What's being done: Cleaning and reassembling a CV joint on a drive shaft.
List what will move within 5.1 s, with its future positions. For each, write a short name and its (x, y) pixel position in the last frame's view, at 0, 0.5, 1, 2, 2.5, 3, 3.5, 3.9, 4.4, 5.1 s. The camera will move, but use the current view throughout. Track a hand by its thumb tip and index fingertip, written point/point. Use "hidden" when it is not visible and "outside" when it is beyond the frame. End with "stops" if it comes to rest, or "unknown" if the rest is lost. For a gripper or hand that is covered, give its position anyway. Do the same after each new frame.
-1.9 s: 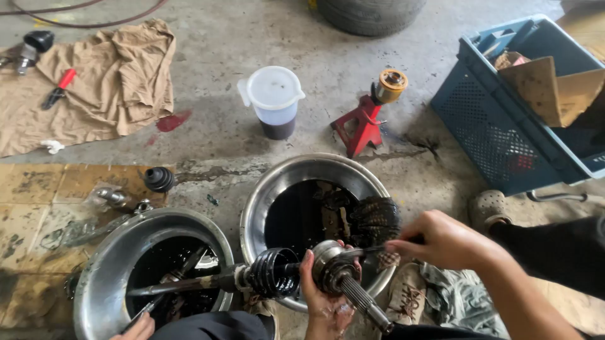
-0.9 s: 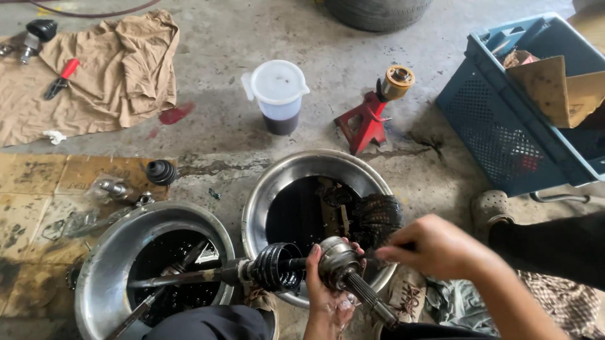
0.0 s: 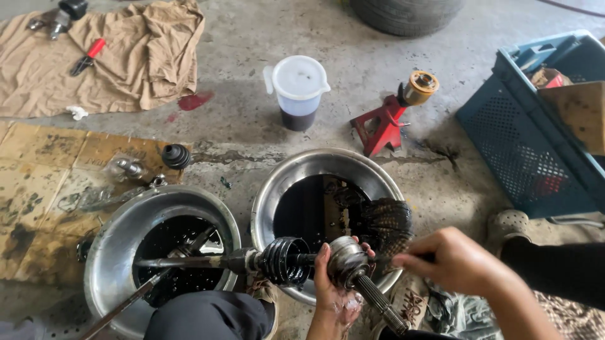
black-handled wire brush: (389, 259) (383, 265) (390, 260) (393, 256) (387, 251) (383, 262) (378, 268) (390, 263) (399, 259) (389, 265)
left hand: (323, 243)/(356, 240) (322, 241)/(354, 238) (320, 243)/(354, 238) (317, 248)/(350, 243) (315, 247)/(349, 240) (320, 247)/(354, 243) (329, 242)/(356, 249) (314, 242)/(353, 244) (322, 241)/(360, 250) (327, 241)/(360, 257)
right hand: (393, 264)/(399, 264) (393, 268)/(396, 265) (395, 264)/(400, 264) (403, 256)/(405, 259) (399, 257)/(411, 267) (394, 267)/(397, 267) (390, 269)/(400, 272) (402, 268)/(403, 266) (410, 262)/(418, 269) (398, 265)/(403, 268)

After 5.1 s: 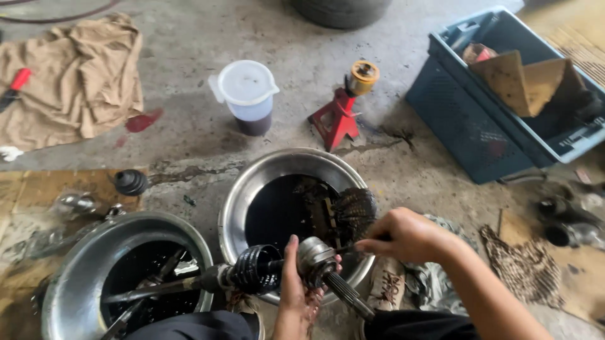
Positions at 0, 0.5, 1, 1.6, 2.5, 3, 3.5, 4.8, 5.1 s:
drive shaft with CV joint and black boot: (253, 269) (258, 268) (264, 265) (264, 266) (246, 281) (246, 276) (250, 276) stops
black-handled wire brush: (351, 249) (371, 245) (338, 251) (367, 250) (366, 264) (357, 254) (353, 259) (353, 260) (342, 276)
left hand: (289, 235)/(324, 246) (298, 234)/(329, 244) (298, 243)/(329, 247) (296, 263)/(336, 243) (281, 257)/(322, 247) (276, 250)/(323, 245) (290, 251)/(329, 246) (290, 254)/(327, 248) (297, 254)/(330, 249)
right hand: (359, 248)/(365, 250) (351, 281)/(380, 267) (350, 284)/(359, 283) (375, 281)/(387, 299) (373, 262)/(379, 254) (360, 251)/(367, 249) (356, 255)/(366, 255) (357, 255)/(364, 252) (347, 277)/(360, 273)

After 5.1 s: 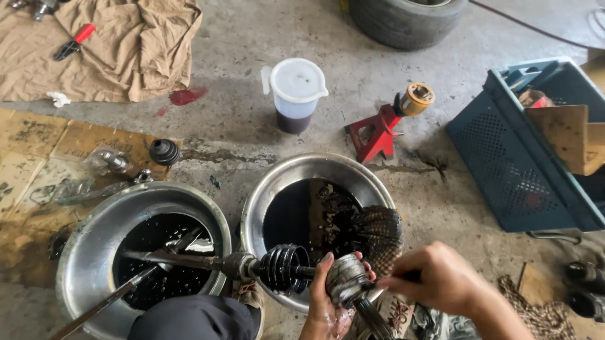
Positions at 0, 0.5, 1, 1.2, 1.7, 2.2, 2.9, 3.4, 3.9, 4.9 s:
drive shaft with CV joint and black boot: (282, 268) (282, 271) (285, 270) (284, 272) (284, 271) (285, 274) (284, 275) (275, 275) (265, 266) (268, 266)
black-handled wire brush: (374, 284) (391, 277) (374, 288) (385, 279) (373, 286) (386, 272) (395, 274) (386, 273) (364, 271) (378, 274)
left hand: (329, 256)/(360, 256) (329, 256)/(361, 258) (335, 259)/(367, 257) (333, 260)/(365, 258) (334, 257)/(364, 256) (328, 259)/(365, 259) (329, 260)/(363, 262) (315, 263)/(350, 257) (280, 251)/(319, 224) (307, 251)/(334, 247)
right hand: (380, 285)/(392, 285) (399, 277)/(411, 277) (380, 292)/(391, 285) (396, 274)/(403, 278) (378, 287)/(396, 285) (394, 269)/(406, 270) (399, 271)/(405, 275) (393, 273)/(398, 276) (374, 278)/(385, 280) (382, 284)/(390, 284)

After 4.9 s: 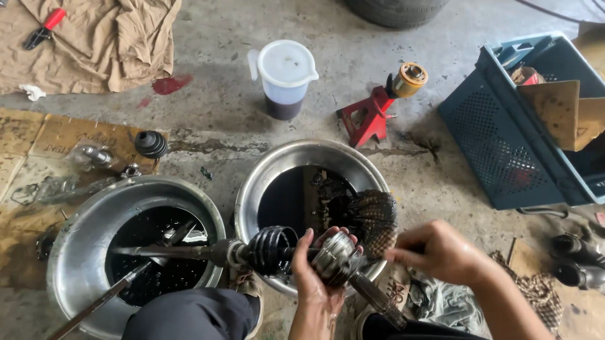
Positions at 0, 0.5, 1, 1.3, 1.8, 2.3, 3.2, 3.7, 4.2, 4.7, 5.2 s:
drive shaft with CV joint and black boot: (268, 250) (273, 254) (287, 247) (293, 255) (293, 260) (292, 261) (293, 260) (297, 253) (297, 268) (290, 262) (293, 258)
black-handled wire brush: (380, 258) (389, 265) (392, 283) (394, 294) (414, 278) (404, 286) (375, 302) (432, 260) (447, 261) (413, 207) (405, 304)
left hand: (308, 234)/(335, 231) (323, 237)/(343, 233) (338, 235)/(342, 220) (327, 239)/(337, 228) (322, 242)/(333, 236) (322, 245)/(332, 233) (316, 243)/(327, 230) (319, 240)/(336, 223) (319, 266)/(354, 226) (331, 262)/(351, 227) (329, 243)/(344, 239)
right hand: (385, 268)/(392, 267) (398, 261)/(408, 261) unknown

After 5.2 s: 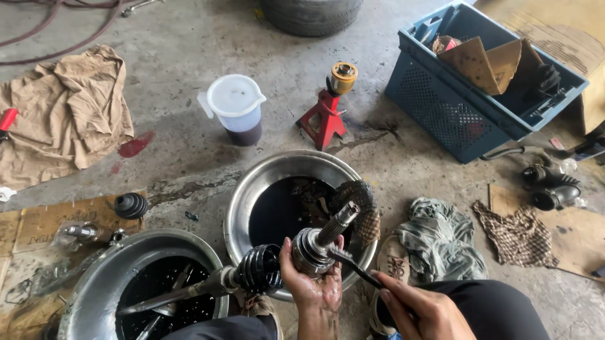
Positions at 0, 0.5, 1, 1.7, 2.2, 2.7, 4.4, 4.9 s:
black-handled wire brush: (360, 271) (344, 275) (324, 252) (345, 281) (341, 285) (337, 278) (356, 286) (337, 279)
left hand: (284, 242)/(304, 235) (286, 242)/(310, 231) (288, 242)/(314, 231) (292, 244)/(314, 231) (289, 246)/(317, 232) (293, 245)/(319, 231) (298, 241)/(323, 227) (295, 246)/(321, 231)
right hand: (381, 293)/(375, 272) (355, 290)/(352, 278) (343, 286)/(343, 277) (358, 298)/(360, 291) (355, 300)/(357, 295) (353, 294)/(352, 285) (374, 301)/(375, 298) (349, 296)/(352, 285)

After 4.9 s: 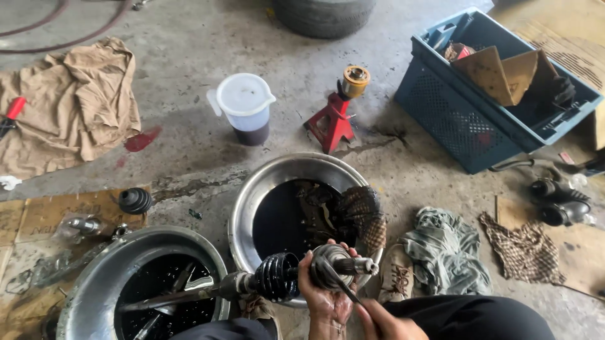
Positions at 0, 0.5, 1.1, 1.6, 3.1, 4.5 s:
black-handled wire brush: (346, 290) (358, 277) (364, 285) (368, 290) (371, 257) hidden
right hand: (357, 309)/(361, 298) (380, 307)/(374, 290) unknown

